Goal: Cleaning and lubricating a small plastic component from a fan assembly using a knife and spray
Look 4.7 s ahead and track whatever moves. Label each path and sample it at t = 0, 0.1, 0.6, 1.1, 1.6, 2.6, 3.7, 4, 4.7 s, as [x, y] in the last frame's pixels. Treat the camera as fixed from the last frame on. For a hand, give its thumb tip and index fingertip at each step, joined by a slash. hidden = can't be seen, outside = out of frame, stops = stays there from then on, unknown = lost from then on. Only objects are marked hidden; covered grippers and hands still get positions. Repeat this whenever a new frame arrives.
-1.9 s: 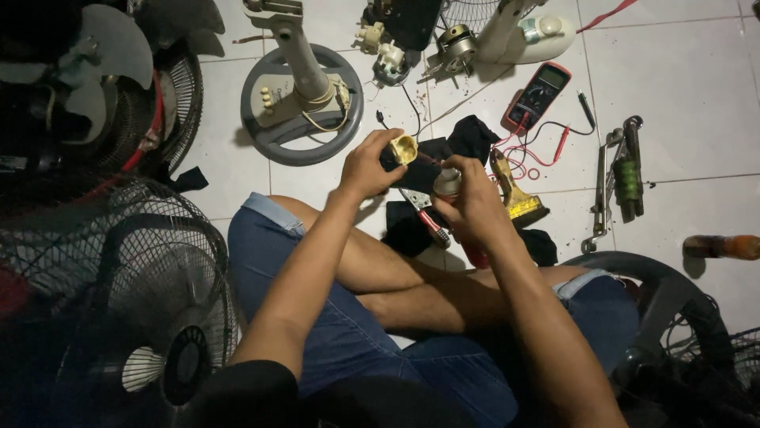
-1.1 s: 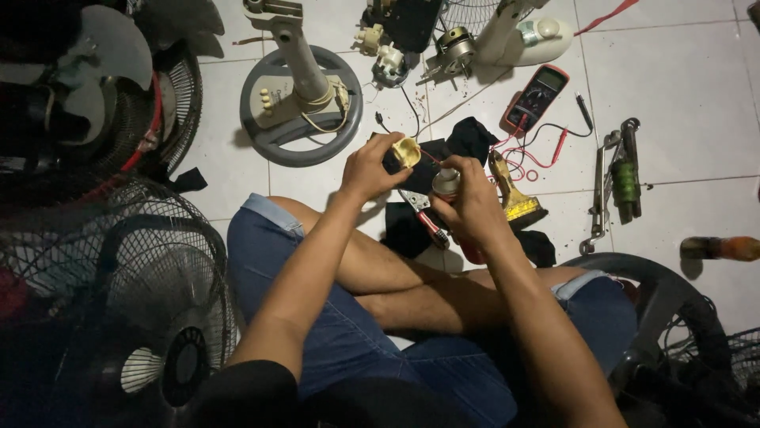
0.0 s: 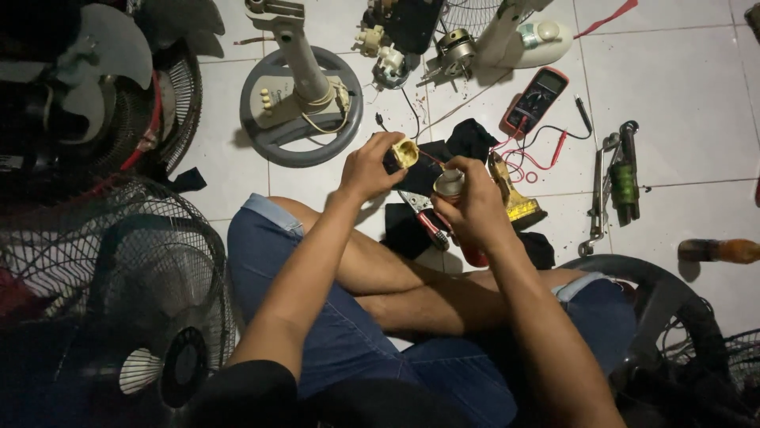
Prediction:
yellowish plastic gearbox housing: [405, 153] [405, 153] [402, 152] [401, 151] [404, 152] [401, 152] [388, 174] [391, 170] [389, 152]
red spray can with straw: [461, 215] [461, 215] [460, 216] [462, 217] [557, 182] [596, 189] stops
small black cleaning rag: [391, 163] [391, 163] [388, 162] [388, 162] [388, 162] [389, 162] [384, 187] [386, 183] [393, 176]
left hand: [405, 176]/[403, 138] [406, 176]/[402, 138] [408, 174]/[399, 138] [408, 173]/[396, 138] [404, 172]/[400, 138] [404, 169]/[394, 143] [394, 188]/[376, 174] [400, 184]/[379, 173] [404, 168]/[378, 149]
right hand: [435, 202]/[451, 166] [436, 202]/[450, 168] [434, 202]/[451, 166] [435, 206]/[449, 167] [556, 160]/[619, 124] [602, 169]/[657, 173] [428, 189]/[433, 180] [425, 195]/[427, 184] [410, 197]/[410, 203]

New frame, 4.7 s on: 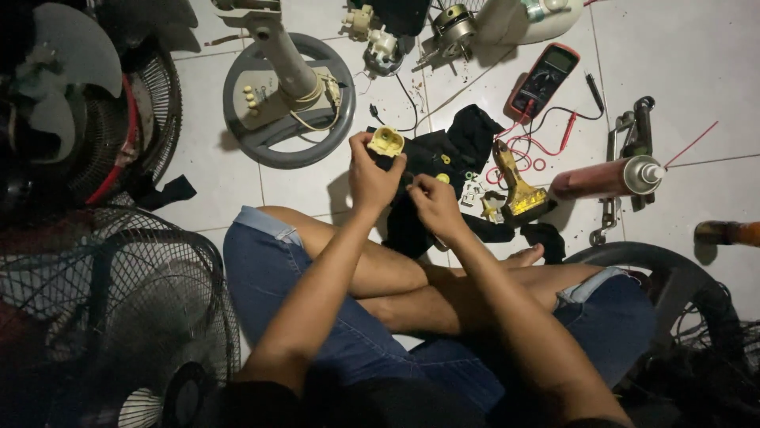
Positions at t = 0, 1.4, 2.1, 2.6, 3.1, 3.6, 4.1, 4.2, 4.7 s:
yellowish plastic gearbox housing: [386, 143] [407, 155] [414, 162] [397, 158] [404, 169] [398, 169] [405, 174] [411, 178] [399, 164]
small black cleaning rag: [391, 168] [408, 175] [414, 186] [430, 178] [436, 172] [435, 170] [437, 171] [441, 175] [430, 168]
left hand: [403, 159]/[373, 140] [396, 136]/[414, 143] [407, 143]/[419, 146] [378, 132]/[404, 137] [404, 148]/[413, 143] [399, 148]/[408, 145] [406, 170]/[422, 156] [419, 181]/[430, 166] [401, 151]/[412, 144]
right hand: [410, 189]/[411, 195] [411, 182]/[408, 163] [416, 179]/[411, 187] [445, 165]/[444, 166] [449, 157]/[449, 150] [446, 155]/[438, 152] [453, 159]/[448, 159] [455, 157]/[447, 157] [450, 156]/[447, 147]

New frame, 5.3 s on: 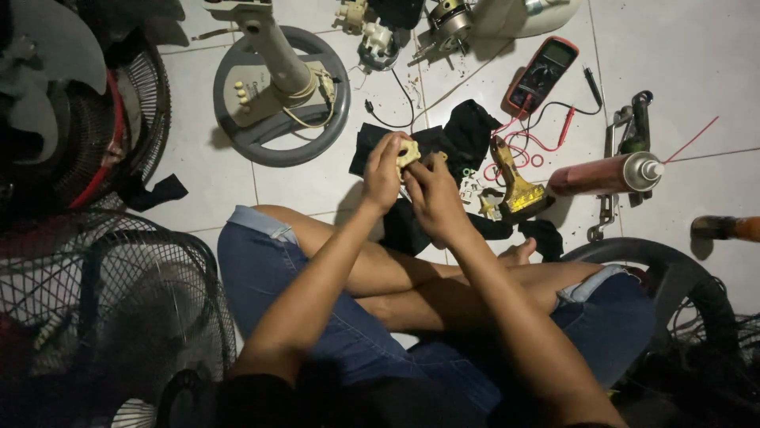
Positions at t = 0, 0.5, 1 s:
small black cleaning rag: [414, 172] [416, 189] [407, 178]

